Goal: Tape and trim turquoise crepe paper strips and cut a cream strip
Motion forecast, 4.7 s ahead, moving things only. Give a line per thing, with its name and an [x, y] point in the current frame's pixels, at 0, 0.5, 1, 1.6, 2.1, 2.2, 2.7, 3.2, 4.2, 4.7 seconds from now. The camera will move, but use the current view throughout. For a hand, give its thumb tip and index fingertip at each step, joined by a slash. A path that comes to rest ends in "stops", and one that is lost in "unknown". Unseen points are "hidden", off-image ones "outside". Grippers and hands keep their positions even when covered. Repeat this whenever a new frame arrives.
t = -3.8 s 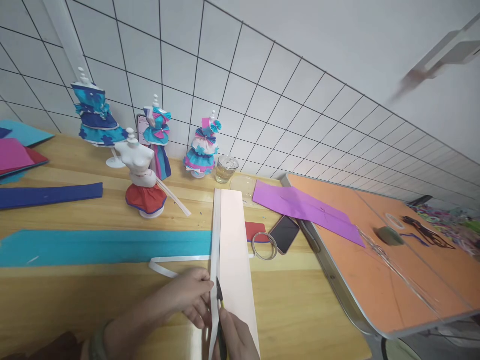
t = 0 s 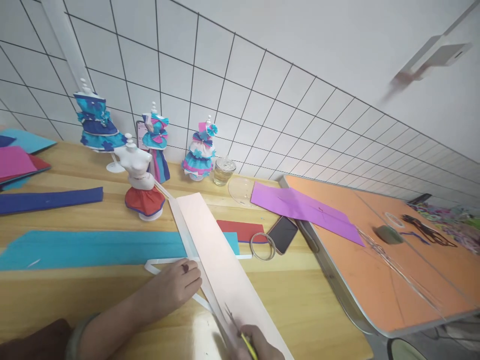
small black and yellow snips: hidden hidden [223, 327] [217, 315] [216, 312] [215, 313] [213, 313] [213, 310] [210, 301] [209, 300]
left hand: [196, 280]/[191, 292] [202, 291]/[194, 305] [199, 291]/[191, 307] [198, 293]/[192, 306] [198, 294]/[191, 305] [198, 294]/[191, 306] [198, 296]/[191, 306] [198, 294]/[190, 306] [198, 294]/[192, 304] [195, 281]/[193, 291]

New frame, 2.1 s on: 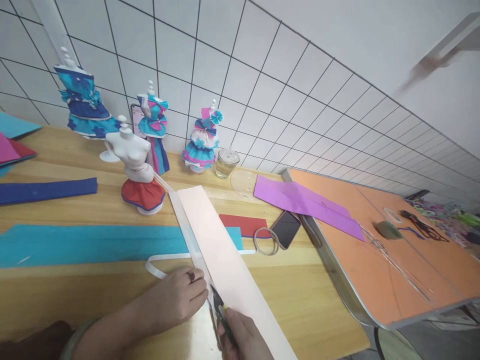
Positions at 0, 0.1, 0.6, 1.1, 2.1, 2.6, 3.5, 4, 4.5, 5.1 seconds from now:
small black and yellow snips: [221, 310] [221, 311] [219, 311] [219, 308] [215, 299] [214, 298] [228, 294] [221, 298] [216, 293] [209, 288]
left hand: [203, 291]/[196, 303] [202, 292]/[196, 303] [202, 293]/[195, 303] [203, 292]/[195, 303] [203, 292]/[196, 302] [199, 278]/[197, 289] [196, 275]/[190, 288] [195, 271]/[191, 283] stops
right hand: [228, 301]/[220, 333] [228, 302]/[219, 333] [224, 304]/[219, 336] [224, 298]/[219, 333] [216, 290]/[214, 320] [215, 292]/[215, 320] [226, 296]/[222, 317] [214, 300]/[215, 312] unknown

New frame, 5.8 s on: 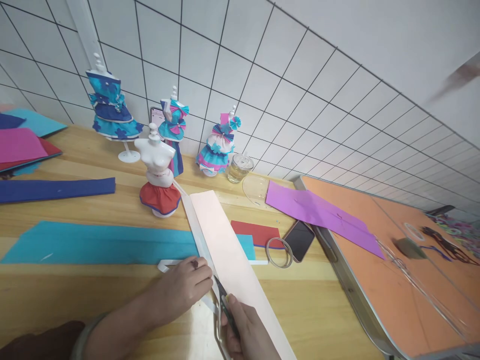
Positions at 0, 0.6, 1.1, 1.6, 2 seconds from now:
small black and yellow snips: [224, 299] [224, 299] [224, 298] [219, 286] [219, 286]
right hand: [231, 288]/[222, 323] [228, 288]/[225, 323] [230, 287]/[221, 324] [225, 278]/[216, 307] [224, 279]/[218, 308]

